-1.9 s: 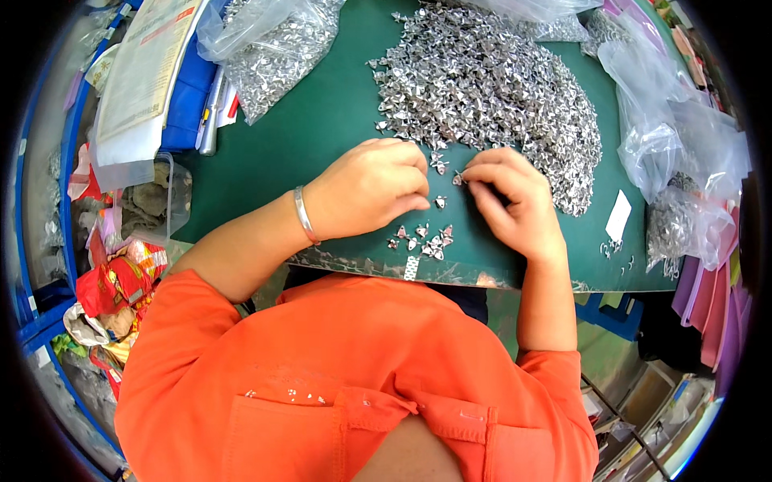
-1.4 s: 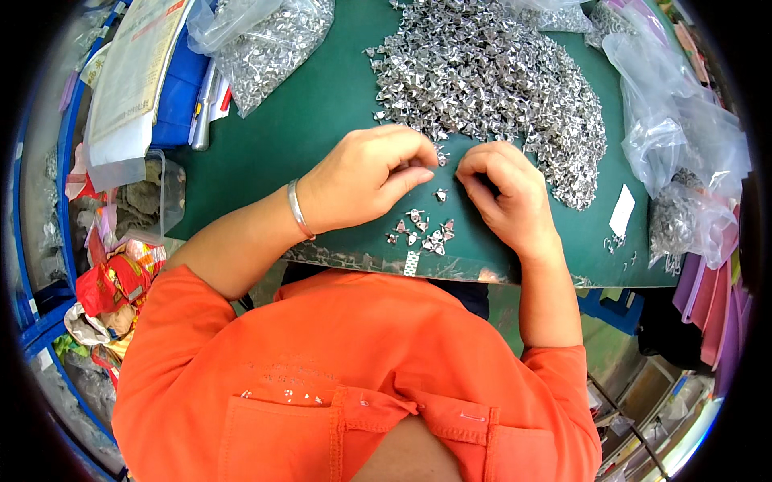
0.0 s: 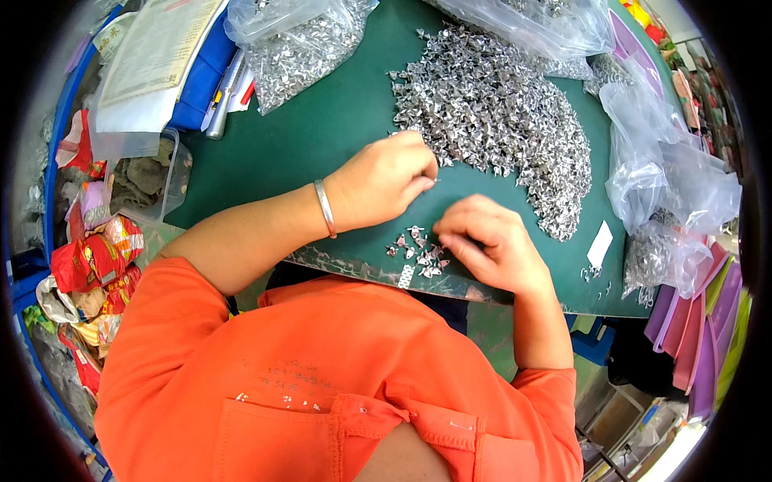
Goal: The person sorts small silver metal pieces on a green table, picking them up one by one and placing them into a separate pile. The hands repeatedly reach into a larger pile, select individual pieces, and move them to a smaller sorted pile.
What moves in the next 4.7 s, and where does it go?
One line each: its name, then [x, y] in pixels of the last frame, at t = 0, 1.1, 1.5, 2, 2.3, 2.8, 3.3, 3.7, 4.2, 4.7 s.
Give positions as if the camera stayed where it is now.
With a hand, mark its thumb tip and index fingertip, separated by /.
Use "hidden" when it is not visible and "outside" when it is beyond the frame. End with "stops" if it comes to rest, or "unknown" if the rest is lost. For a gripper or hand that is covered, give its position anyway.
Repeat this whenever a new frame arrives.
small silver metal piece: hidden [463, 222] [459, 216] [449, 205] [450, 227] hidden hidden hidden hidden hidden
small silver metal piece: hidden [407, 177] [407, 177] [407, 177] [407, 177] [407, 177] [409, 188] [410, 196] [415, 201] hidden
small silver metal piece: hidden hidden hidden hidden hidden hidden hidden [450, 186] [450, 186] [446, 211]
left hand: [430, 180]/[430, 171] [388, 110]/[397, 104] [387, 107]/[397, 104] [390, 104]/[397, 101] [390, 102]/[397, 100] [408, 135]/[413, 131] [405, 191]/[406, 180] [402, 188]/[407, 179] [411, 204]/[409, 194] [420, 167]/[423, 157]
right hand: [449, 243]/[442, 229] [471, 230]/[472, 227] [476, 216]/[480, 209] [459, 206]/[458, 200] [447, 185]/[442, 178] [442, 183]/[433, 175] [452, 194]/[433, 172] [466, 189]/[466, 179] [472, 213]/[469, 203] [455, 214]/[457, 206]

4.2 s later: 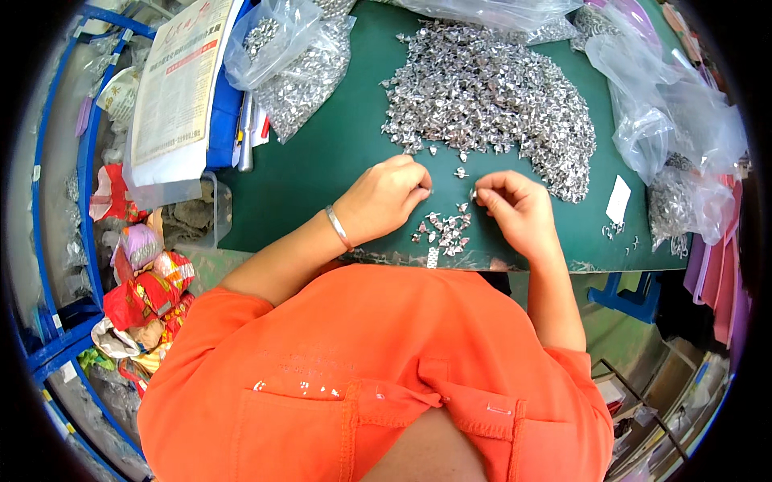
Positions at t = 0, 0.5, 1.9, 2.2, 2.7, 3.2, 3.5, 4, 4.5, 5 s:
bunch of small silver metal pieces: hidden hidden hidden [376, 149] [378, 157] [380, 166] hidden hidden hidden hidden
small silver metal piece: [461, 172] [460, 194] hidden hidden hidden hidden hidden hidden hidden hidden
left hand: [428, 194]/[424, 185] [428, 159]/[430, 151] [400, 159]/[405, 147] [390, 148]/[393, 138] [417, 179]/[416, 168] [399, 168]/[400, 161] [413, 164]/[414, 152] [410, 175]/[407, 169] [417, 187]/[416, 175] [399, 152]/[394, 142]
right hand: [486, 191]/[481, 182] [468, 195]/[469, 188] [462, 212]/[437, 203] [447, 191]/[419, 167] [442, 188]/[441, 181] [443, 189]/[441, 179] [436, 171]/[431, 159] [443, 200]/[440, 191] [453, 169]/[448, 156] [438, 170]/[427, 160]

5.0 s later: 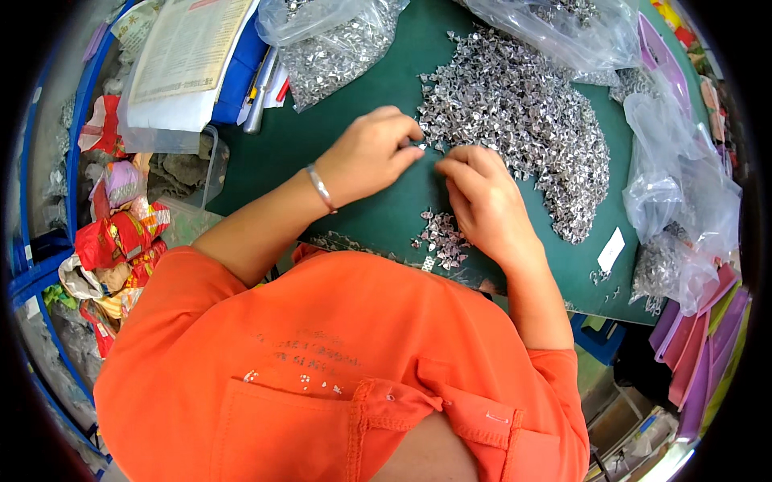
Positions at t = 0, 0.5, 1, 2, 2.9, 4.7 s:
bunch of small silver metal pieces: hidden hidden [396, 159] hidden [391, 125] [391, 124]
left hand: [417, 152]/[415, 140] [421, 172]/[422, 164] [415, 172]/[416, 164] [434, 155]/[436, 141] [423, 125]/[420, 120] [421, 129]/[421, 126]
right hand: [453, 181]/[446, 168] [459, 198]/[460, 189] [462, 189]/[461, 178] [484, 174]/[482, 152] [518, 182]/[507, 157] [513, 206]/[513, 199]

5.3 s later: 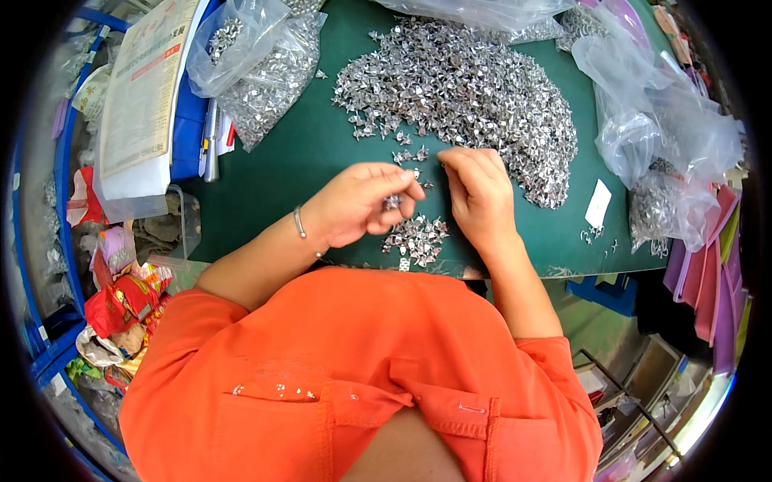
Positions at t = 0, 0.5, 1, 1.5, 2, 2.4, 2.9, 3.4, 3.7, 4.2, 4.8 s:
bunch of small silver metal pieces: [392, 201] [349, 148] stops
small silver metal piece: [454, 185] [451, 182] [452, 196] [463, 197] [447, 208] [439, 209] [439, 209] hidden hidden hidden hidden
small silver metal piece: [453, 164] [453, 164] [453, 164] [453, 164] [453, 164] [454, 177] [446, 215] hidden hidden hidden hidden
small silver metal piece: hidden hidden hidden hidden hidden hidden [428, 187] [428, 187] [432, 227] hidden hidden
left hand: [400, 165]/[415, 192] [341, 111]/[369, 128] [342, 110]/[372, 126] unknown
right hand: [452, 173]/[444, 162] [463, 186]/[463, 177] [468, 197]/[470, 188] [467, 209]/[463, 203] [454, 217]/[454, 213] [463, 189]/[458, 184] [453, 191]/[452, 185] [461, 184]/[459, 179] [439, 214]/[436, 208] [436, 189]/[438, 183] [421, 182]/[415, 177]

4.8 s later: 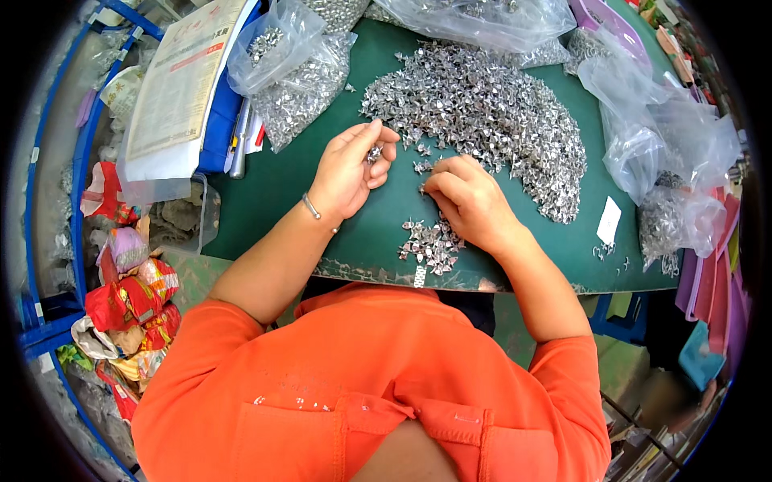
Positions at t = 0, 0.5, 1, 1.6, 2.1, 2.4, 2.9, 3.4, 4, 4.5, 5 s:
small silver metal piece: hidden hidden hidden [448, 186] [448, 186] [445, 193] [443, 210] hidden hidden hidden hidden
small silver metal piece: hidden hidden hidden hidden hidden hidden hidden [449, 195] [437, 176] [443, 184] [448, 188]
right hand: [438, 195]/[433, 189] [430, 194]/[424, 188] [452, 189]/[450, 180] [484, 164]/[473, 150] [471, 181]/[464, 169] [461, 195]/[454, 184] [455, 203]/[448, 196] [465, 199]/[460, 192] [451, 181]/[445, 177] [450, 185]/[445, 177] [465, 180]/[462, 172]

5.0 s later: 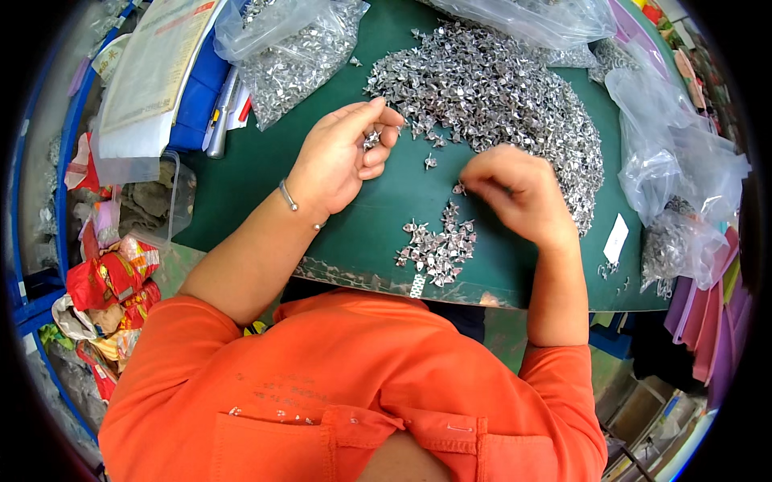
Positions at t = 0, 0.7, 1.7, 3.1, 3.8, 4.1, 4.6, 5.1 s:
bunch of small silver metal pieces: [370, 140] [373, 138] [355, 125] [349, 120] [349, 115] [348, 117] [373, 143] [334, 117]
small silver metal piece: hidden hidden [391, 155] [391, 155] [389, 157] [418, 179] hidden hidden
left hand: [377, 99]/[399, 119] [377, 98]/[400, 118] [346, 82]/[372, 97] [334, 80]/[359, 87] [332, 77]/[355, 86] [332, 78]/[355, 86] [375, 95]/[402, 124] [342, 79]/[355, 97]
right hand: [479, 182]/[477, 172] [440, 173]/[439, 165] [475, 147]/[454, 128] [440, 181]/[436, 175] [408, 174]/[397, 164] [431, 185]/[426, 179] [439, 161]/[436, 153] [443, 148]/[408, 129]

